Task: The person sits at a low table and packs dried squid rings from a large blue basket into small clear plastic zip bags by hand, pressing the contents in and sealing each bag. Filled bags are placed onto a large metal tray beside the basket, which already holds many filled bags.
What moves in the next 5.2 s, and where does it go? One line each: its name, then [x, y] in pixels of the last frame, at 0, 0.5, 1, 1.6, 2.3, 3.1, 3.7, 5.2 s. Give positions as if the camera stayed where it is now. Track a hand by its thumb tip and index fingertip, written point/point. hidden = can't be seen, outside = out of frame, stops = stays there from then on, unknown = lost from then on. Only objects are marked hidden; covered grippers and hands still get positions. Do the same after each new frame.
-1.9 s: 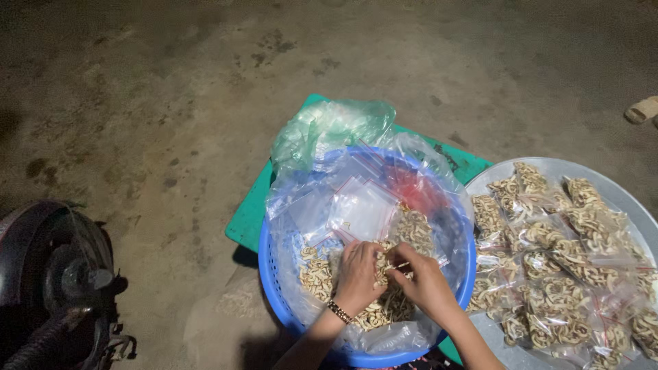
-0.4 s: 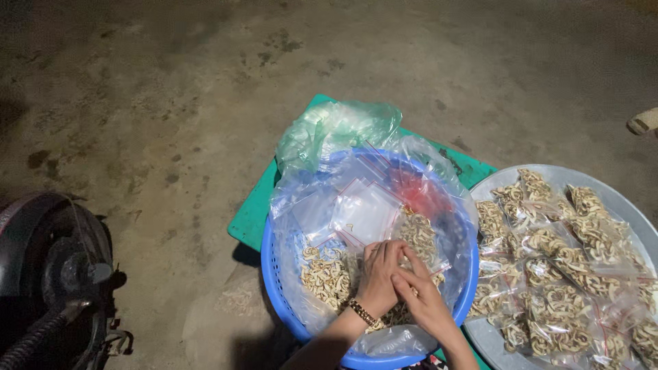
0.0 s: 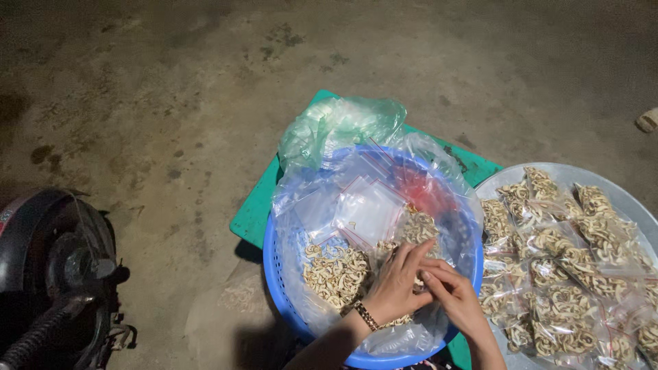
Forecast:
clear zip bag of squid rings: [403, 271] [392, 269] [377, 261] [375, 259] [426, 253] [507, 223] [509, 216] [509, 216]
clear zip bag of squid rings: [416, 226] [416, 226] [416, 226] [416, 226] [416, 226] [416, 226] [401, 254] [376, 267]
left hand: [427, 294]/[429, 240] [390, 273]/[388, 245] [369, 266]/[367, 248] [372, 267]/[372, 251] [349, 249]/[368, 244] [329, 252]/[339, 244] [377, 294]/[397, 282] [386, 295]/[380, 238]
right hand: [424, 277]/[414, 269] [423, 280]/[417, 271] [420, 269]/[412, 253] [401, 273]/[394, 262] [451, 268]/[443, 266] [499, 239]/[497, 233] [386, 231]/[387, 231] [379, 274]/[386, 278]

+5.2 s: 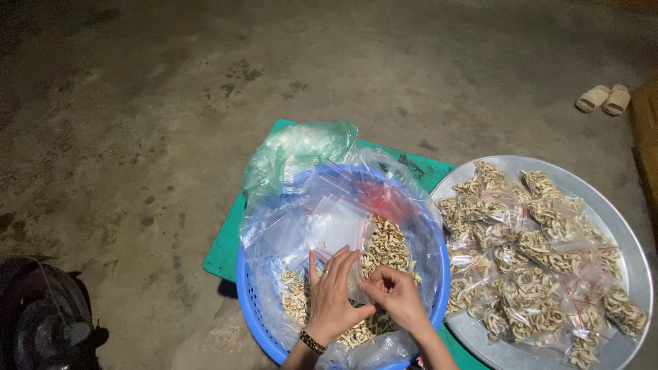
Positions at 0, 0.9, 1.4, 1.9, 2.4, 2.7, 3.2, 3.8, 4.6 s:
clear zip bag of squid rings: [350, 281] [351, 282] [355, 282] [360, 277] [352, 280] [353, 280] [331, 277] [336, 274] [351, 280]
handful of dried squid rings: hidden hidden hidden hidden hidden hidden [378, 276] [373, 272] [360, 276]
left hand: [372, 307]/[356, 251] [382, 309]/[356, 252] [376, 303]/[360, 258] [364, 300]/[353, 253] [366, 313]/[339, 246] [375, 309]/[353, 248] [351, 286]/[333, 250] [353, 286]/[332, 247] [366, 298]/[352, 247]
right hand: [364, 287]/[372, 290] [366, 277]/[364, 283] [375, 279]/[375, 273] [380, 273]/[376, 266] [373, 279]/[370, 273] [366, 276]/[370, 280] [379, 298]/[379, 249] [391, 279]/[388, 269] [366, 282]/[363, 266]

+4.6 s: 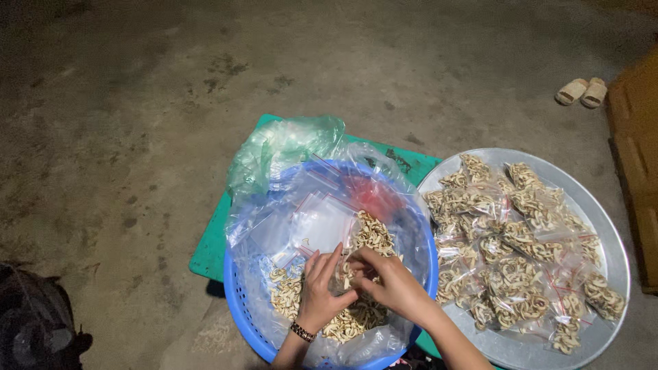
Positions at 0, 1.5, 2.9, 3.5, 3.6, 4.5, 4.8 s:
left hand: [356, 292]/[341, 242] [355, 291]/[333, 245] [350, 289]/[329, 239] [353, 295]/[335, 259] [353, 291]/[339, 258] [366, 286]/[352, 247] [365, 285]/[351, 250]
right hand: [355, 276]/[353, 260] [358, 268]/[352, 245] [358, 281]/[354, 267] [349, 282]/[352, 270] [348, 279]/[355, 268] [353, 275]/[352, 255] [354, 272]/[367, 267]

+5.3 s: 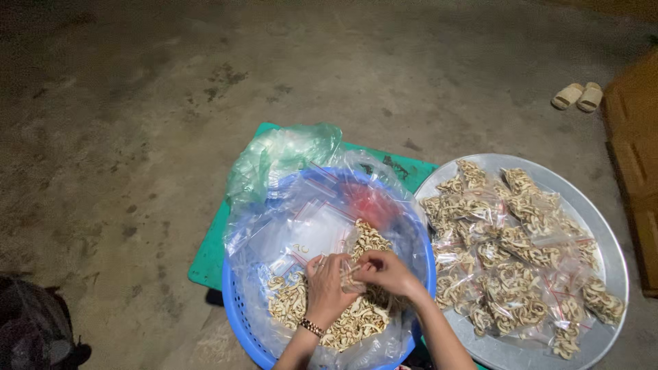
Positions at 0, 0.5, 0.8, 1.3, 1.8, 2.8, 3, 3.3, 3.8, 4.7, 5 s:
clear zip bag of squid rings: [347, 275] [345, 272] [346, 278] [345, 275] [344, 275] [349, 276] [354, 276] [370, 288] [475, 261] stops
left hand: [364, 288]/[347, 258] [360, 282]/[341, 254] [357, 289]/[350, 264] [353, 292]/[312, 239] [340, 279]/[343, 275] [321, 264]/[345, 279] [340, 282]/[346, 288] [356, 305]/[355, 304] [351, 298]/[356, 287] [305, 252]/[303, 241] [329, 232]/[313, 196]
right hand: [355, 276]/[360, 273] [354, 272]/[362, 268] [342, 268]/[348, 263] [364, 267]/[361, 264] [360, 274]/[362, 269] [376, 285]/[371, 287] [383, 288]/[378, 283] [403, 295]/[398, 290] [496, 264]/[492, 256] [359, 270]/[360, 267] [367, 266]/[368, 263]

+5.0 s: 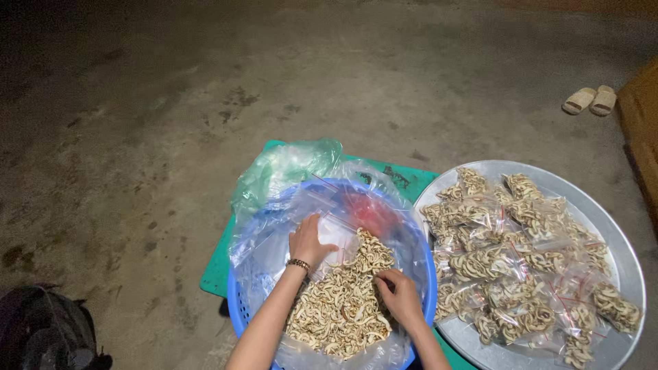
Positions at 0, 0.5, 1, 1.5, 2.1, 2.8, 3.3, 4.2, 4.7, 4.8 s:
clear zip bag with red strip: [329, 241] [321, 244] [340, 279] [345, 287] [353, 286] [348, 294] [344, 299] [336, 288] [344, 287] [344, 288]
handful of dried squid rings: hidden hidden hidden hidden hidden hidden hidden [374, 298] [360, 275] [361, 278]
left hand: [337, 243]/[320, 209] [298, 229]/[296, 225] [355, 314]/[339, 258] [373, 318]/[350, 258] [366, 309]/[355, 257] [367, 325]/[349, 264] [367, 320]/[348, 275] [352, 305]/[337, 266] [357, 302]/[346, 265] [357, 304]/[345, 266]
right hand: [376, 277]/[377, 274] [357, 270]/[355, 260] [354, 282]/[356, 285] [365, 283]/[362, 283] [369, 287]/[368, 280] [361, 292]/[359, 288] [361, 291]/[359, 286] [385, 303]/[372, 281] [366, 298]/[364, 267] [371, 303]/[365, 271]

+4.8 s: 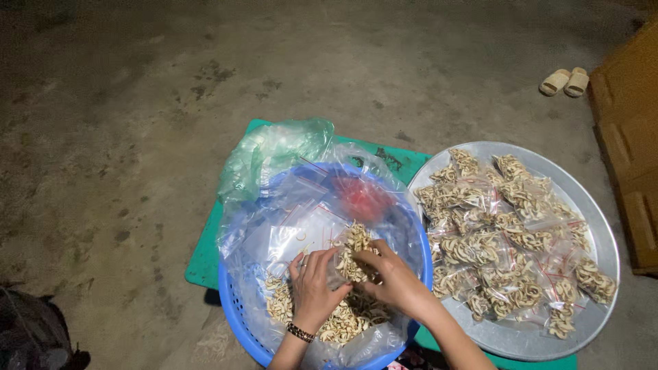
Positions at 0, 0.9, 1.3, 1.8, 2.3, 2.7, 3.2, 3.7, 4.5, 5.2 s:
clear zip bag with red strip: [335, 271] [345, 279] [344, 274] [339, 272] [340, 271] [338, 272] [342, 272] [342, 275] [348, 263] [340, 271]
handful of dried squid rings: [352, 261] [354, 276] [351, 269] hidden hidden hidden hidden hidden hidden hidden
handful of dried squid rings: hidden hidden hidden [358, 259] [353, 252] [345, 260] [345, 264] [344, 269] hidden hidden
left hand: [348, 287]/[336, 250] [359, 292]/[349, 257] [358, 290]/[346, 254] [355, 290]/[332, 254] [354, 287]/[332, 252] [350, 287]/[332, 248] [354, 287]/[333, 250] [352, 289]/[336, 244] [358, 286]/[320, 232] [335, 273]/[335, 261]
right hand: [363, 285]/[356, 254] [362, 279]/[358, 268] [359, 276]/[357, 267] [354, 292]/[353, 261] [362, 269]/[361, 247] [355, 278]/[350, 260] [357, 274]/[348, 258] [352, 277]/[350, 264] [369, 263]/[361, 262] [360, 280]/[352, 278]

